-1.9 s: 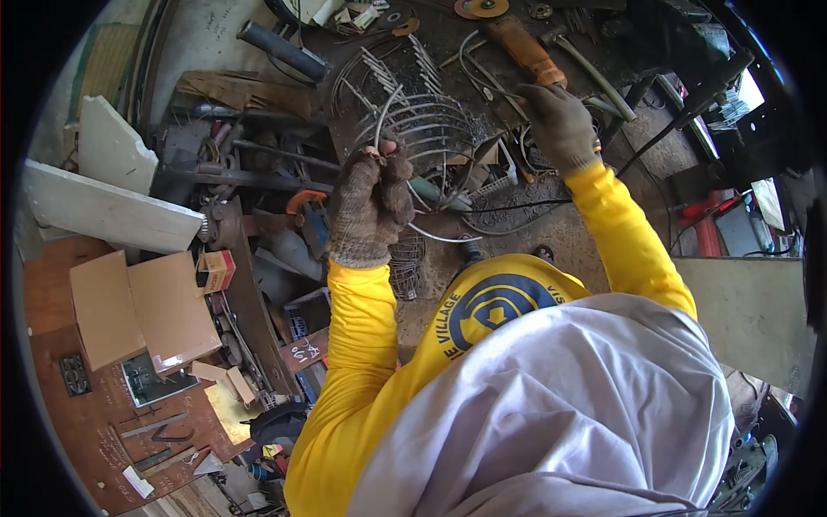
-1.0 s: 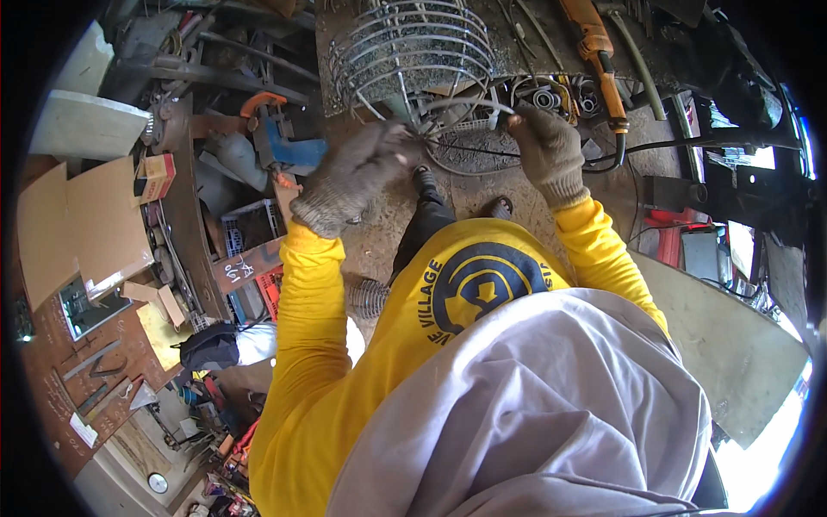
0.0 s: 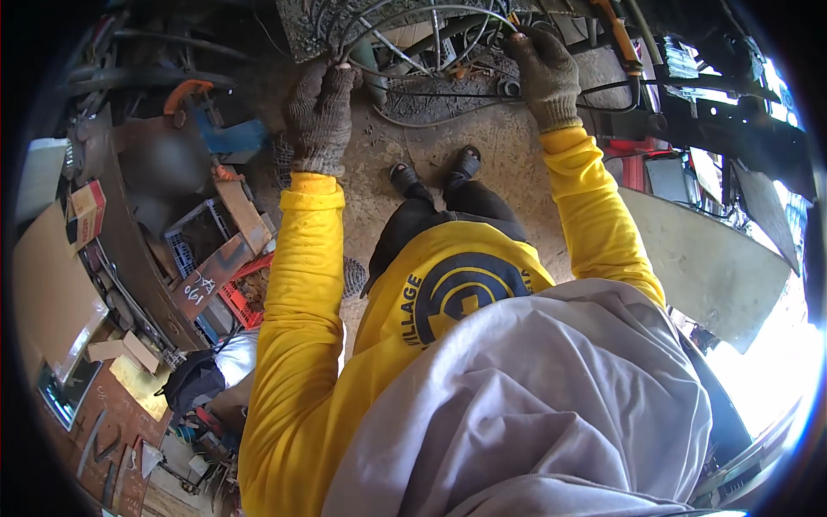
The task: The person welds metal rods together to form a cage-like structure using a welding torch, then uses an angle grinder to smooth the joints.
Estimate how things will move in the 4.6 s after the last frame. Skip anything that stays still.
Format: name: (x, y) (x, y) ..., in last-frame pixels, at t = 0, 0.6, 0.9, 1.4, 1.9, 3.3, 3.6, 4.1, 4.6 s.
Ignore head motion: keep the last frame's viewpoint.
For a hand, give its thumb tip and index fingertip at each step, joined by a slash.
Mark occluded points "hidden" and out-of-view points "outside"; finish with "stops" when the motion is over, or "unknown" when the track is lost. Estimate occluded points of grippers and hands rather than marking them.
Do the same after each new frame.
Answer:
left hand: (345, 69)/(344, 60) (327, 86)/(328, 71) (329, 79)/(328, 70) (334, 73)/(333, 65) (337, 76)/(333, 69) (320, 85)/(328, 73) (349, 77)/(346, 68) (329, 70)/(324, 67) (336, 70)/(329, 68)
right hand: (512, 38)/(511, 33) (507, 39)/(506, 30) (505, 37)/(504, 30) (506, 38)/(502, 33) (508, 39)/(504, 36) (512, 38)/(508, 34) (513, 37)/(509, 33) (563, 45)/(524, 36) (506, 38)/(495, 37)

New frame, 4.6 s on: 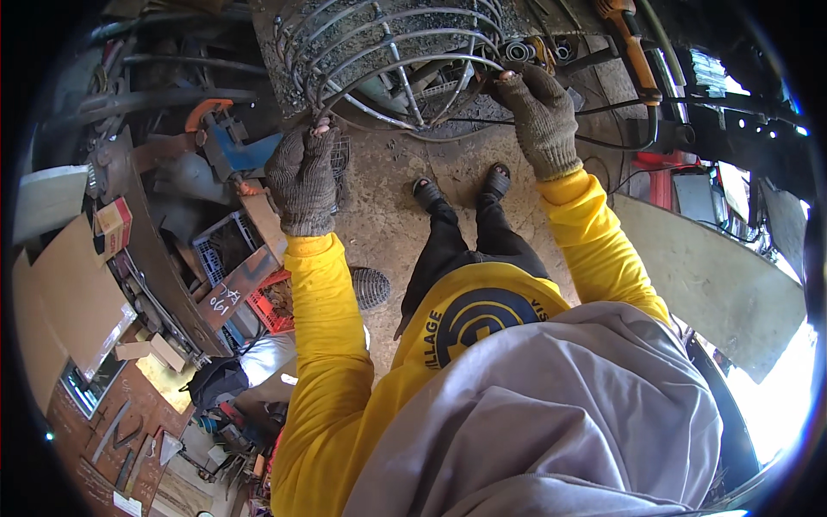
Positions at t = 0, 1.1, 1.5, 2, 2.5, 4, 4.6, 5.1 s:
left hand: (324, 125)/(320, 120) (328, 125)/(331, 117) (326, 124)/(327, 114) (327, 123)/(327, 112) (331, 124)/(328, 111) (326, 124)/(325, 114) (303, 130)/(303, 117) (312, 136)/(311, 117)
right hand: (505, 75)/(495, 72) (507, 74)/(499, 72) (507, 73)/(498, 71) (507, 70)/(497, 69) (507, 69)/(496, 67) (604, 94)/(606, 71) (771, 122)/(772, 149) (740, 92)/(744, 109)

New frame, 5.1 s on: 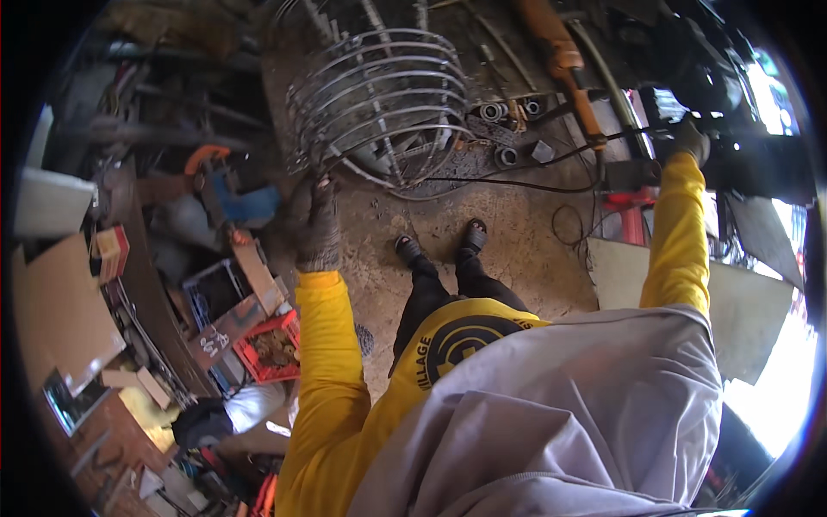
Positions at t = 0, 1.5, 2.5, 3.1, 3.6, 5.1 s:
welding electrode holder: (691, 125) (564, 117) (554, 120) stops
right hand: (685, 112)/(692, 126) (572, 205)/(585, 147) (563, 201)/(576, 141) (561, 200)/(575, 139) (564, 197)/(577, 138) (564, 195)/(580, 135)

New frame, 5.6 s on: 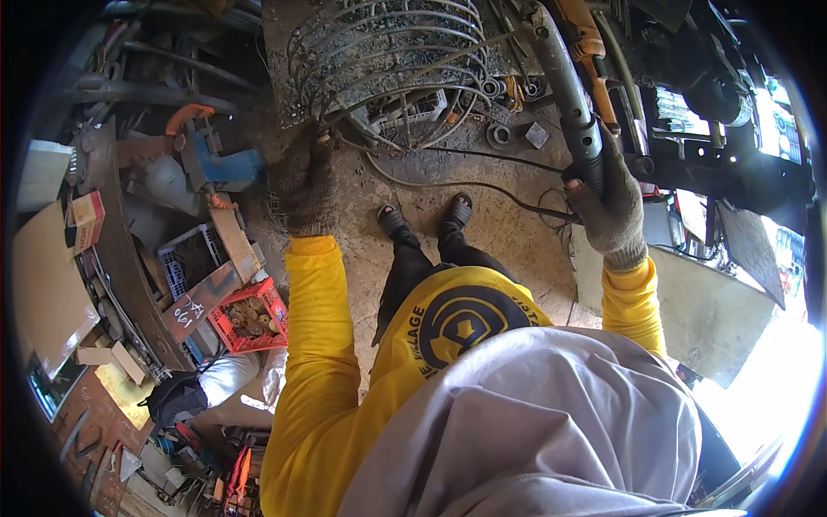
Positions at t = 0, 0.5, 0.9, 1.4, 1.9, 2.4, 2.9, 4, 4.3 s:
welding electrode holder: (574, 101) (572, 100) (570, 101) (576, 102) (574, 103) (574, 104) (574, 103) (613, 91) (604, 75)
right hand: (573, 177)/(592, 123) (574, 179)/(595, 121) (571, 180)/(596, 125) (571, 180)/(597, 127) (571, 180)/(593, 125) (573, 179)/(596, 123) (574, 178)/(594, 122) (592, 164)/(625, 119) (590, 134)/(628, 95)

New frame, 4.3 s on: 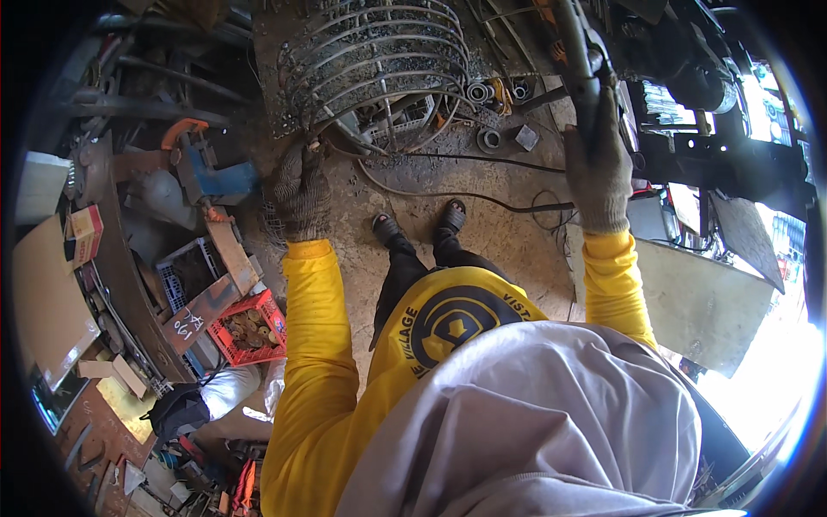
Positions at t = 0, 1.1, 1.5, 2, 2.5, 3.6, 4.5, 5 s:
welding electrode holder: (583, 71) (557, 70) (557, 70) (572, 71) (565, 70) (566, 85) (543, 72) (548, 72)
right hand: (572, 130)/(608, 89) (563, 128)/(588, 85) (561, 135)/(584, 87) (566, 122)/(592, 85) (561, 119)/(585, 88) (556, 124)/(557, 114) (537, 120)/(551, 95) (541, 124)/(547, 93)

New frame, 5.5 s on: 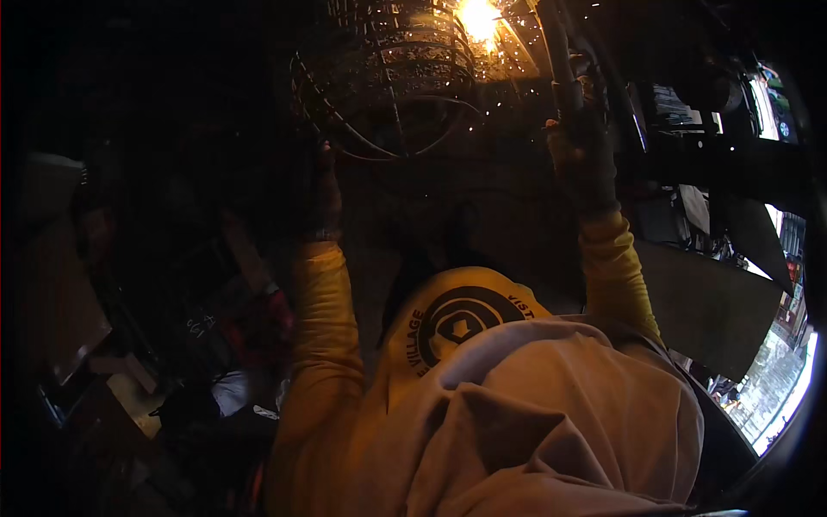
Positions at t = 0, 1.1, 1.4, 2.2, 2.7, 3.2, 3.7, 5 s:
welding electrode holder: (562, 71) (569, 117) (556, 112) (550, 110) (548, 109) (544, 109) (542, 107) (548, 105)
left hand: (328, 157)/(326, 138) (325, 152)/(313, 130) (322, 153)/(310, 134) (318, 155)/(312, 142) stops
right hand: (557, 129)/(565, 105) (559, 191)/(556, 161) (552, 188)/(549, 157) (548, 186)/(545, 154) (548, 185)/(543, 156) (545, 184)/(541, 154) (545, 182)/(540, 152) (551, 177)/(543, 141)

